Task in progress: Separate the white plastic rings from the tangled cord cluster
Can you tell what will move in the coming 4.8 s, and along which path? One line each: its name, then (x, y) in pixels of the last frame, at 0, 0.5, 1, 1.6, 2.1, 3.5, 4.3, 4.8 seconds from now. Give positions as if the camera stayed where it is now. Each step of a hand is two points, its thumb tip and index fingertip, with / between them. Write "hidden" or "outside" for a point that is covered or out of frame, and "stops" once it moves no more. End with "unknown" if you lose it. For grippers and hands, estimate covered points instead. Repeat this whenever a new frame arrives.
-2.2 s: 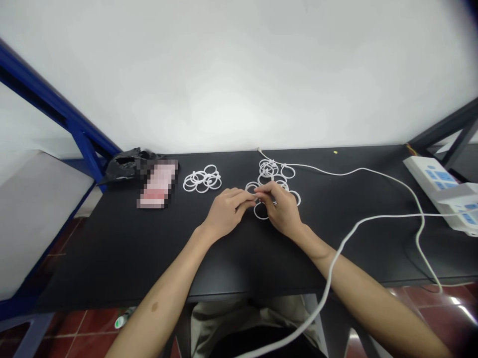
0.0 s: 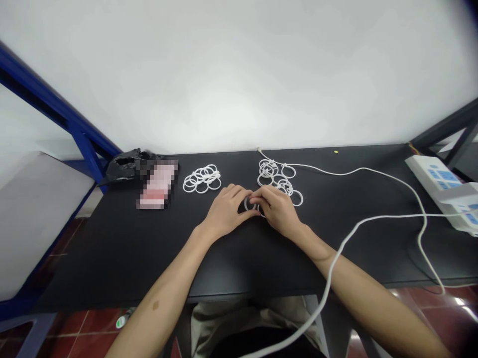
white plastic ring: (251, 203) (219, 179) hidden hidden hidden hidden hidden hidden
white plastic ring: hidden hidden hidden hidden hidden hidden (264, 185) (250, 188)
left hand: (259, 210)/(253, 198) (225, 180)/(216, 170) (220, 180)/(216, 170) (244, 197)/(243, 199) (244, 192)/(246, 193) (260, 207)/(255, 195) (211, 183)/(206, 169) (246, 190)/(247, 186)
right hand: (255, 197)/(253, 203) (251, 201)/(262, 194) (258, 193)/(254, 187) (256, 197)/(250, 197) (255, 193)/(251, 190) (257, 194)/(254, 199) (262, 191)/(264, 191) (253, 197)/(251, 197)

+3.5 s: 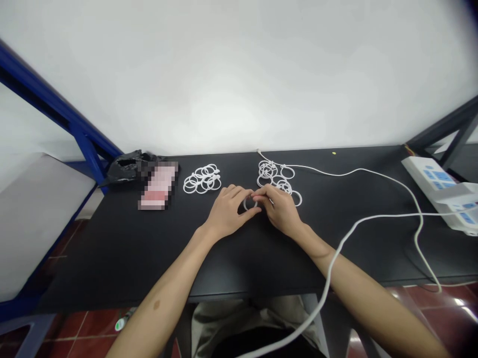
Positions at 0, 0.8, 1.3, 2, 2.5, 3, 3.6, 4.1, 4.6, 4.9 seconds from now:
white plastic ring: hidden (263, 186) (250, 188) (248, 201) (251, 201) (252, 202) (220, 198) (194, 196) stops
white plastic ring: hidden hidden hidden hidden hidden hidden (262, 188) (252, 188) (247, 205) (251, 202)
left hand: (259, 208)/(254, 196) (211, 184)/(206, 170) (245, 191)/(246, 187) (244, 193)/(252, 191) (258, 207)/(260, 193) (259, 209)/(259, 196) (206, 181)/(200, 169) (243, 189)/(245, 188) (245, 195)/(253, 193) (251, 199)/(257, 188)
right hand: (256, 195)/(254, 199) (261, 192)/(264, 192) (252, 198)/(250, 198) (251, 200)/(246, 193) (255, 193)/(257, 198) (254, 195)/(257, 201) (259, 194)/(262, 194) (253, 197)/(253, 196) (253, 199)/(247, 195) (255, 194)/(255, 197)

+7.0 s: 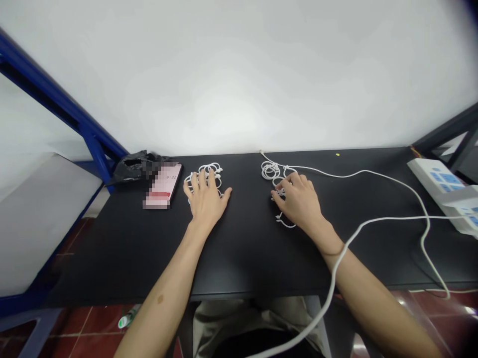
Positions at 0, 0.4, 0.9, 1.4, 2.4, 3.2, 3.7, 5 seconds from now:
white plastic ring: hidden (284, 185) (254, 199) (253, 201) (218, 184) (219, 183) (219, 183) hidden
white plastic ring: hidden hidden hidden hidden hidden hidden (258, 202) (239, 191)
left hand: (227, 187)/(213, 170) (231, 184)/(209, 164) (258, 204)/(257, 190) (263, 210)/(260, 192) (222, 187)/(217, 176) (255, 200)/(254, 190) (253, 196)/(255, 195) (236, 186)/(238, 187)
right hand: (274, 191)/(279, 190) (277, 182)/(278, 179) (261, 195)/(260, 194) (259, 197)/(256, 197) (276, 187)/(279, 190) (265, 194)/(263, 193) (261, 193)/(263, 190) (256, 199)/(257, 198)

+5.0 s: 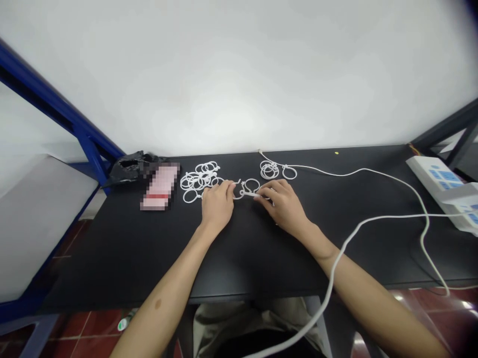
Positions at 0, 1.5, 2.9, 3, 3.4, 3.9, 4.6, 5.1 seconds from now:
white plastic ring: (238, 191) (253, 202) hidden hidden hidden hidden hidden hidden
white plastic ring: hidden (263, 214) (263, 214) (263, 214) (253, 200) (249, 206) (243, 196) hidden
left hand: (234, 186)/(237, 187) (260, 209)/(259, 192) (248, 206)/(263, 207) (253, 210)/(260, 211) (251, 197)/(253, 201) (248, 193)/(252, 197) (247, 198)/(245, 188) (212, 189)/(204, 180)
right hand: (255, 199)/(256, 198) (259, 194)/(259, 200) (263, 191)/(263, 196) (262, 193)/(262, 197) (257, 202)/(255, 199) (254, 201)/(251, 198) (255, 197)/(252, 189) (255, 199)/(251, 193)

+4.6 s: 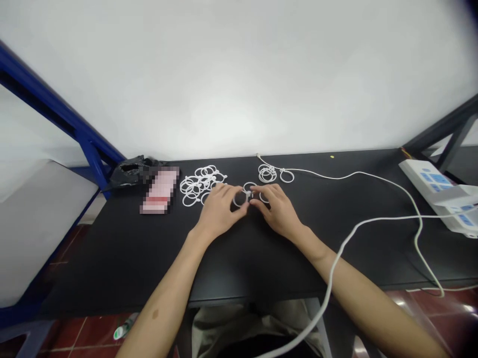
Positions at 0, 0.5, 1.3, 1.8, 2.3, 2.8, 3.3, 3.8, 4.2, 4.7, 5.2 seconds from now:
white plastic ring: (250, 188) (252, 190) (249, 193) (253, 197) (254, 201) (250, 196) hidden hidden hidden hidden hidden
white plastic ring: hidden hidden hidden hidden hidden hidden (272, 197) (262, 196) (249, 201) (254, 199) (253, 200)
left hand: (245, 201)/(243, 190) (210, 191)/(203, 183) (244, 198)/(248, 183) (252, 203)/(251, 205) (256, 210)/(256, 210) (252, 203)/(253, 204) (211, 187)/(213, 187) (235, 192)/(238, 187) (253, 208)/(251, 191) (252, 206)/(251, 207) (254, 207)/(255, 210)
right hand: (252, 200)/(250, 191) (253, 201)/(248, 195) (254, 200)/(247, 193) (262, 193)/(251, 189) (257, 195)/(256, 199) (257, 194)/(256, 191) (264, 196)/(270, 192) (261, 202)/(261, 188) (257, 203)/(250, 196) (260, 199)/(252, 194) (256, 196)/(254, 197)

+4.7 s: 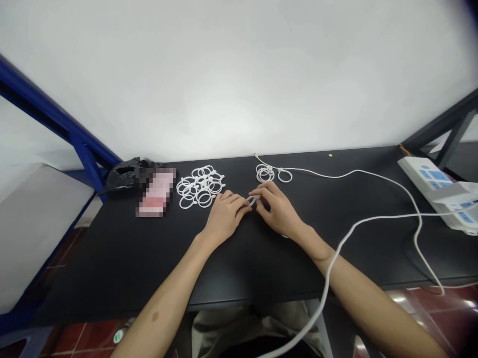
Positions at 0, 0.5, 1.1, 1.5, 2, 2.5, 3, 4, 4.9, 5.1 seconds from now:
white plastic ring: (278, 211) (278, 211) (278, 211) (278, 211) (278, 211) (269, 205) (259, 196) (248, 196) (252, 202) (252, 203)
left hand: (250, 206)/(249, 208) (252, 208)/(253, 211) (254, 209)/(253, 210) (214, 186)/(216, 185) (212, 186)/(213, 185) (247, 203)/(249, 203) (245, 202)/(248, 203) (252, 206)/(245, 208) (255, 213)/(253, 214) (256, 211)/(252, 213)
right hand: (258, 199)/(250, 195) (254, 196)/(252, 198) (255, 196)/(254, 199) (255, 195)/(254, 192) (274, 188)/(273, 186) (266, 215)/(266, 193) (258, 198)/(256, 190) (258, 195)/(251, 189) (255, 198)/(255, 204) (255, 199)/(255, 202)

